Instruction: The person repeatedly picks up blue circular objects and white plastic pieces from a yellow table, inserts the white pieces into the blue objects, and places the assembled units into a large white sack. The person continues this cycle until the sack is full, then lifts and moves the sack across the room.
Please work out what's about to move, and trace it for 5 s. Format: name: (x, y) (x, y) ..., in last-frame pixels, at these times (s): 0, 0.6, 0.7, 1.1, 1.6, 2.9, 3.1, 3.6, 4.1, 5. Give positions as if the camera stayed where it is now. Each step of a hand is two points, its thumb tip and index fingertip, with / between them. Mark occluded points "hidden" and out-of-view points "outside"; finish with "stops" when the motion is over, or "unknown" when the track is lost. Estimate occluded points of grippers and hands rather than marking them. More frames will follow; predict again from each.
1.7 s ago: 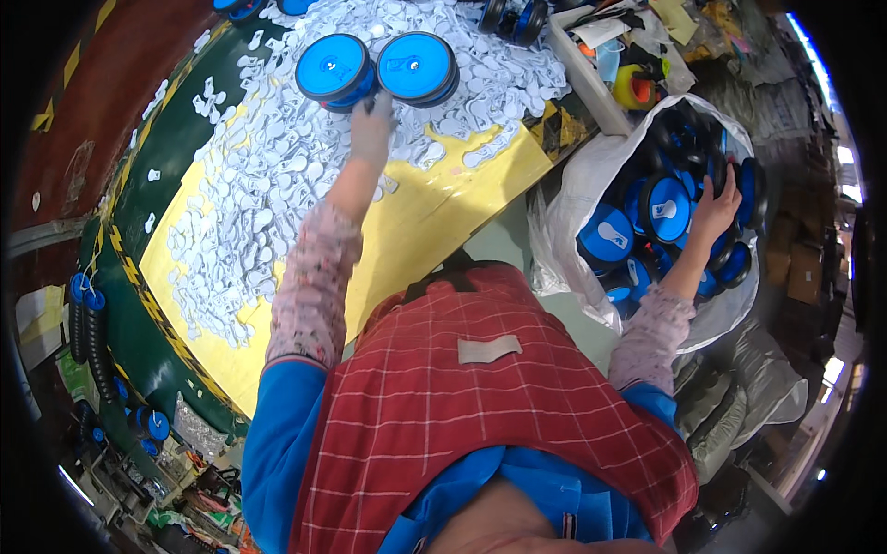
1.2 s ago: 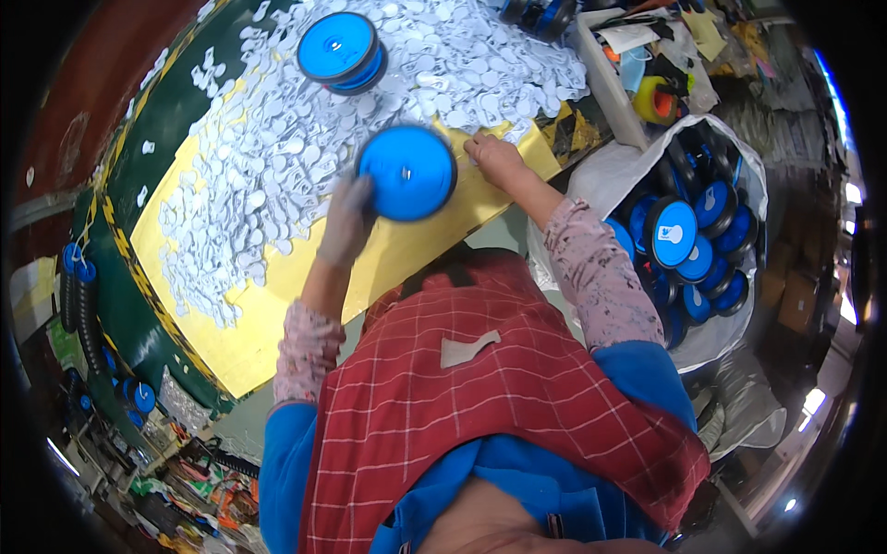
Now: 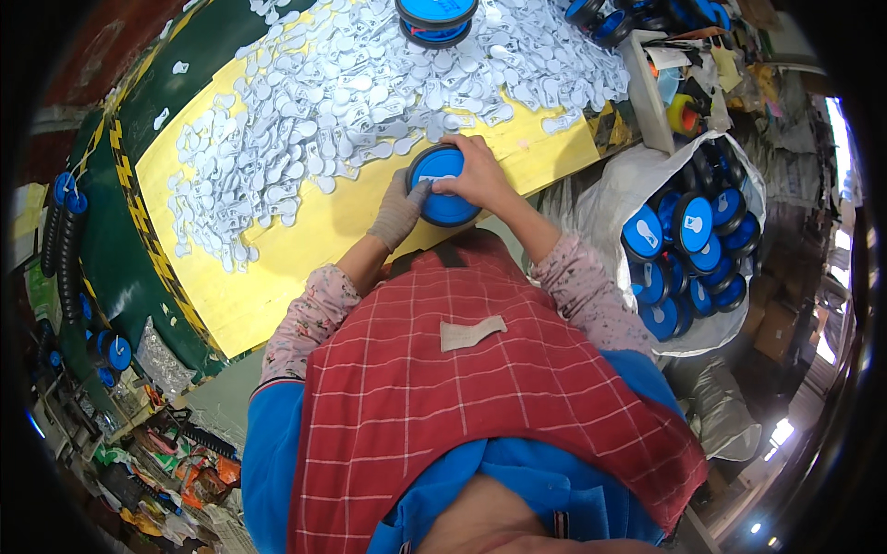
blue and black double wheel: (445, 184) (436, 190) (436, 190) (449, 185) (446, 186) (701, 298) stops
blue and black double wheel: (437, 14) (437, 14) (437, 14) (437, 14) (437, 14) (442, 22) (448, 151) (441, 192) stops
small white plastic piece: hidden (500, 118) (499, 143) (516, 135) (464, 168) (700, 295) stops
small white plastic piece: hidden hidden hidden hidden hidden (561, 122) (548, 127) (453, 183) (427, 189) hidden
left hand: (430, 181)/(421, 171) (414, 221)/(421, 198) (411, 217)/(408, 193) (479, 164)/(477, 142) (408, 170)/(421, 168) (410, 11)/(420, 17) (437, 102)/(440, 106) (410, 177)/(398, 166) (420, 187)/(423, 181) (411, 214)/(413, 198)
right hand: (440, 188)/(446, 139) (506, 131)/(499, 115) (507, 150)/(502, 133) (520, 138)/(525, 132) (474, 181)/(475, 160) (619, 157)/(620, 146) (553, 132)/(547, 122) (467, 181)/(466, 162) (437, 205)/(436, 179) (498, 151)/(491, 136)

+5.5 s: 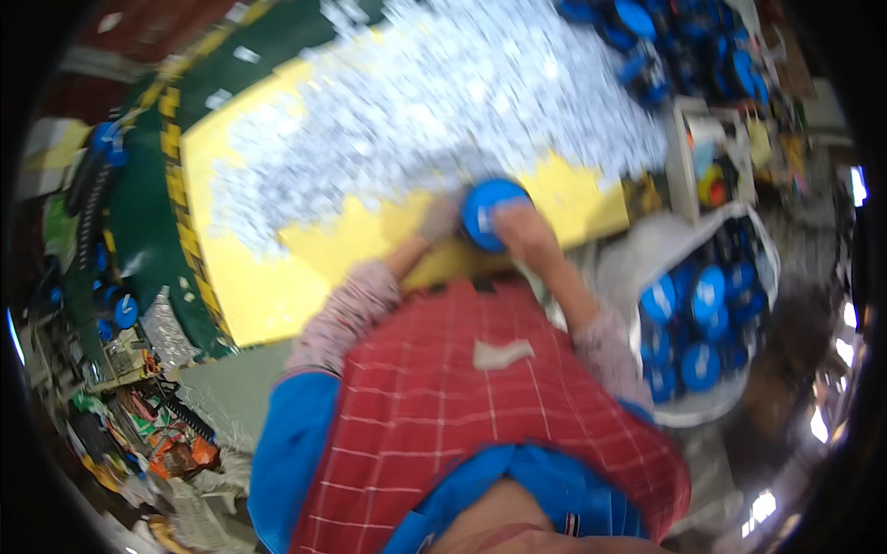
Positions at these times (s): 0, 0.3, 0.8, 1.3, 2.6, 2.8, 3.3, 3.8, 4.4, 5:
large white sack: (689, 316) (689, 316) (689, 316) (689, 316) (689, 329) (695, 330) (703, 331) (706, 341) (688, 329) (762, 244)
left hand: (467, 204)/(469, 197) (487, 210)/(480, 193) (480, 206)/(475, 194) (435, 218)/(436, 216) (639, 285)/(629, 256) (669, 297)/(661, 262) (684, 270)/(667, 271) (707, 296)/(688, 290) (648, 271)/(646, 270) (486, 210)/(485, 219)
right hand: (506, 226)/(500, 214) (491, 219)/(498, 186) (499, 216)/(508, 176) (722, 338)/(739, 346) (698, 363)/(709, 367) (694, 372)/(704, 375) (697, 383)/(704, 385) (699, 402)/(703, 404) (711, 433)/(712, 437) (660, 215)/(662, 204)

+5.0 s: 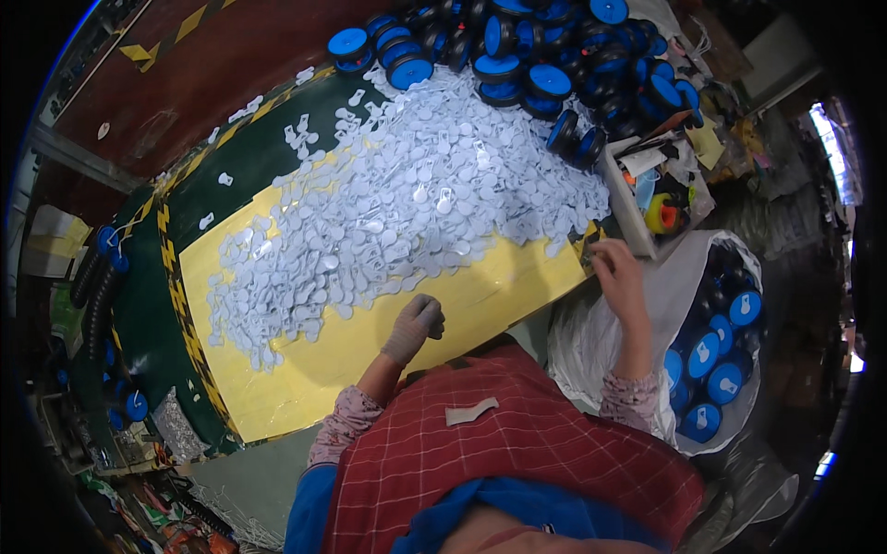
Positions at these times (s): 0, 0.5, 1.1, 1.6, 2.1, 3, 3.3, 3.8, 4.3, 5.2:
blue and black double wheel: (349, 50) (349, 50) (349, 50) (349, 50) (349, 50) (344, 54) (333, 76) (325, 323) (418, 340) (441, 316)
blue and black double wheel: (392, 39) (392, 39) (392, 39) (392, 39) (392, 39) (382, 41) (393, 60) (412, 155) (416, 163) (416, 163)
blue and black double wheel: hidden hidden (430, 48) (440, 84) (438, 235) stops
blue and black double wheel: (407, 66) (407, 66) (395, 62) (374, 87) (371, 212) stops
blue and black double wheel: (546, 87) (547, 85) (532, 70) (538, 101) (481, 182) stops
left hand: (437, 302)/(440, 310) (443, 212)/(441, 217) (438, 52)/(417, 41) (427, 86)/(415, 83) (434, 224)/(419, 207) (338, 61)/(333, 74) (316, 88)/(318, 92) (281, 359)/(292, 342) (383, 343)/(395, 340) (418, 302)/(415, 299)
right hand: (598, 259)/(597, 248) (532, 73)/(548, 63) (549, 73)/(555, 71) (545, 95)/(545, 85) (495, 158)/(480, 146) (392, 48)/(381, 41) (407, 76)/(399, 62) (436, 168)/(424, 146) (506, 244)/(506, 235) (508, 282)/(515, 266)

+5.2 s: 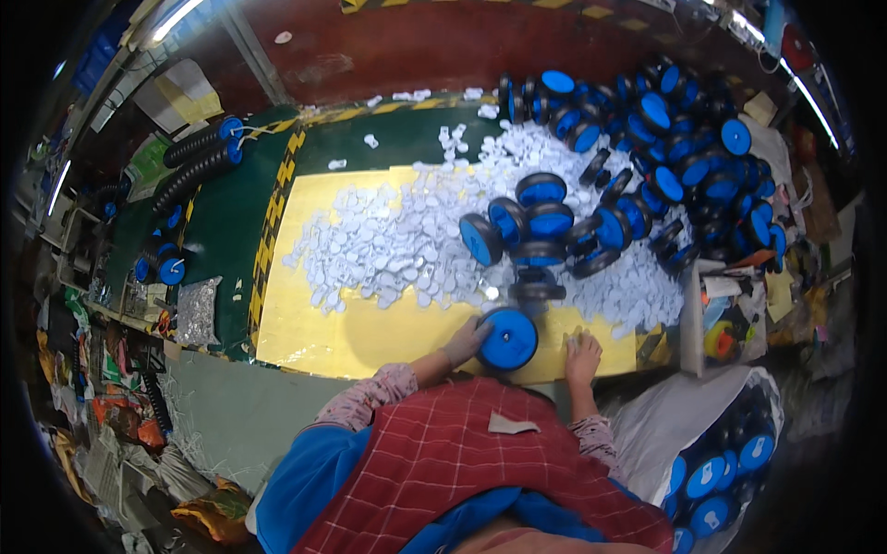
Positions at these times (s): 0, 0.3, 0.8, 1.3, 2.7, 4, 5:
blue and black double wheel: (506, 339) (515, 334) (514, 332) (510, 341) (465, 353) (747, 437) hidden
blue and black double wheel: (538, 273) (538, 273) (538, 273) (538, 273) (538, 273) (539, 267) (520, 350)
small white plastic piece: (572, 338) (576, 349) (535, 331) (510, 338) hidden hidden hidden
left hand: (491, 320)/(486, 319) (499, 304)/(491, 299) (493, 313)/(487, 312) (501, 330)/(498, 328) (489, 344)/(487, 328) (521, 308)/(534, 272) (510, 338)/(506, 334)
right hand: (569, 343)/(581, 332) (573, 356)/(579, 341) (535, 346)/(540, 329) (507, 338)/(525, 306) (538, 342)/(545, 324) (729, 443)/(745, 437) (590, 346)/(595, 345)

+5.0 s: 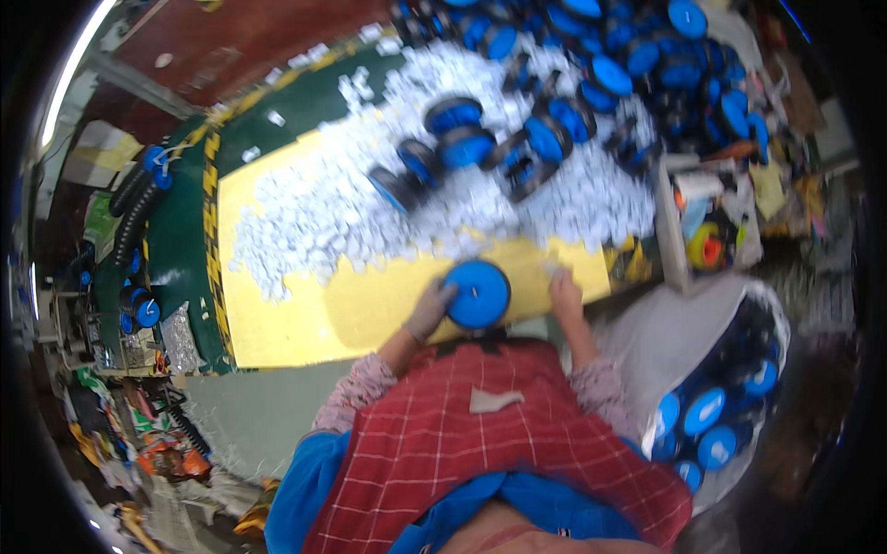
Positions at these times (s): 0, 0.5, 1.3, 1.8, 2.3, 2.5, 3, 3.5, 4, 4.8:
blue and black double wheel: (475, 294) (488, 285) (484, 286) (477, 295) (467, 286) (469, 286) (473, 285) (480, 284) (486, 286) (744, 371)
small white plastic piece: (553, 269) (552, 259) (477, 288) (474, 301) hidden hidden hidden hidden hidden hidden
small white plastic piece: hidden hidden hidden hidden hidden hidden (560, 247) (571, 244) (472, 283) hidden
left hand: (457, 286)/(456, 280) (466, 277)/(469, 275) (468, 284)/(468, 273) (466, 297)/(467, 286) (451, 308)/(459, 298) (439, 304)/(440, 294) (451, 286)/(454, 285) (473, 254)/(464, 235) (461, 276)/(470, 272) (460, 236)/(460, 216)
right hand: (556, 274)/(562, 271) (544, 268)/(558, 250) (475, 295)/(486, 264) (517, 268)/(515, 263) (582, 242)/(590, 234) (583, 264)/(588, 255) (562, 265)/(560, 251) (580, 253)/(574, 241) (471, 296)/(476, 281) (717, 364)/(741, 347)

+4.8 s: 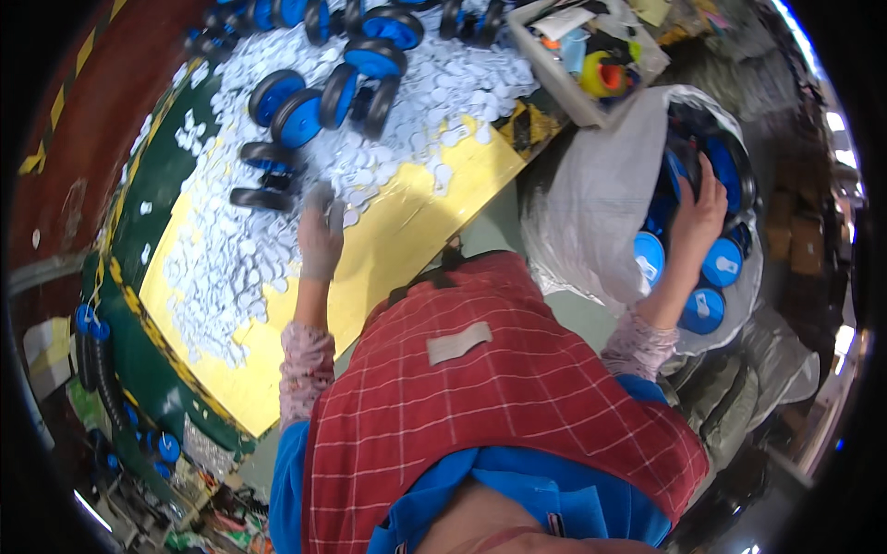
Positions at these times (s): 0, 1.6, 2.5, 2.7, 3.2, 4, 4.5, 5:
blue and black double wheel: (358, 101) (382, 243) stops
left hand: (340, 204)/(329, 186) (388, 213)/(372, 199) (373, 255)/(374, 247) stops
right hand: (674, 178)/(690, 151) (431, 192)/(433, 171) (435, 197)/(437, 177) (435, 196)/(436, 175) (432, 198)/(433, 178) (437, 202)/(436, 182) stops

